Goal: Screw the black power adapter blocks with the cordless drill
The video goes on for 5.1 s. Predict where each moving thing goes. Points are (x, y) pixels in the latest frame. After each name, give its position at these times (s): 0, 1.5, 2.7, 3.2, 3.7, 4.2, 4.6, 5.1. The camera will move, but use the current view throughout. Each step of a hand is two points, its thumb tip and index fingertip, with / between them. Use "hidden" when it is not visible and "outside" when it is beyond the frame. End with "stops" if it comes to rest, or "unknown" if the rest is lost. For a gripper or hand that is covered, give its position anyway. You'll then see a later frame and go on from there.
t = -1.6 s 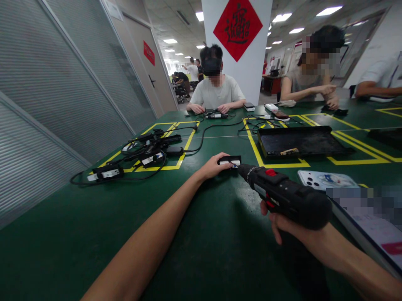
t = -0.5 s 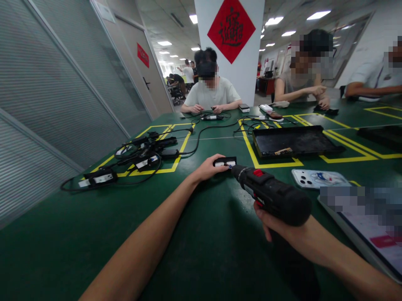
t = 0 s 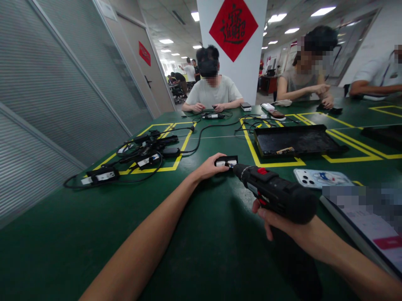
right hand: (261, 209)/(257, 212) (261, 208)/(263, 222) (261, 207)/(260, 215) (261, 207)/(261, 217) (261, 208)/(262, 218) (261, 207)/(259, 214) (261, 208)/(268, 229) (261, 207)/(267, 227)

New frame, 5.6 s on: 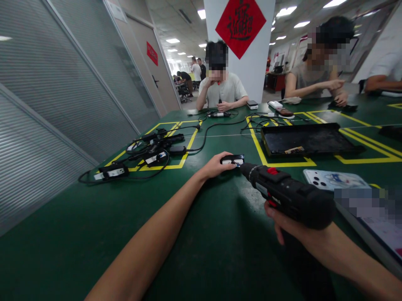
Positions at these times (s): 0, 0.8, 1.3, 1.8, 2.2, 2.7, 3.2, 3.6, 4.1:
right hand: (269, 209)/(277, 230) (270, 209)/(281, 235) (270, 208)/(273, 224) (270, 208)/(274, 227) (270, 208)/(278, 231) (269, 208)/(274, 227) (268, 208)/(279, 234) (270, 209)/(266, 215) (271, 209)/(268, 220)

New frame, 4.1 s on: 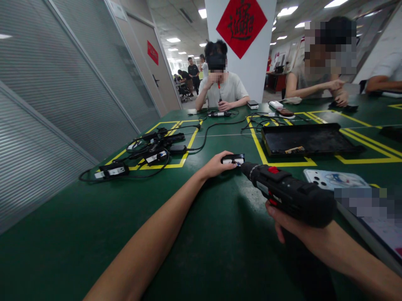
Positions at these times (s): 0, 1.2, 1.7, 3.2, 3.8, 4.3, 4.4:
black and red cordless drill: (288, 193) (289, 192) (289, 193) (290, 193) (284, 182) stops
right hand: (271, 209)/(268, 220) (270, 208)/(269, 217) (270, 208)/(267, 213) (271, 208)/(267, 210) (264, 200)/(274, 224) (262, 200)/(264, 208) (263, 201)/(263, 205)

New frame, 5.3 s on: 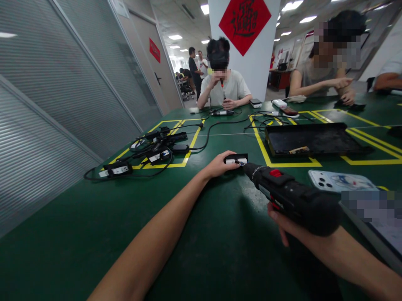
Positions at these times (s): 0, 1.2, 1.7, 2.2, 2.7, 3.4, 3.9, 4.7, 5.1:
black and red cordless drill: (291, 198) (298, 190) (291, 197) stops
right hand: (272, 211)/(275, 217) (274, 206)/(274, 207) (270, 211)/(285, 242) stops

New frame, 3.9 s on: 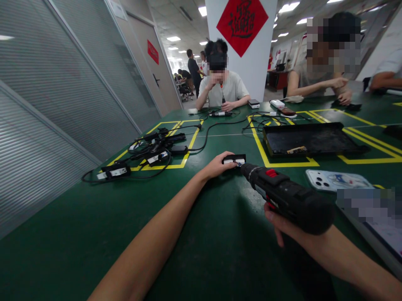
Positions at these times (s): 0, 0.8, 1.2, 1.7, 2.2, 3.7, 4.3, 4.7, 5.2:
right hand: (268, 212)/(282, 243) (268, 212)/(282, 242) (268, 212)/(280, 241) (268, 211)/(283, 242) (268, 211)/(283, 242) (267, 211)/(266, 217) (270, 211)/(266, 218) (269, 211)/(266, 215) (268, 211)/(264, 215)

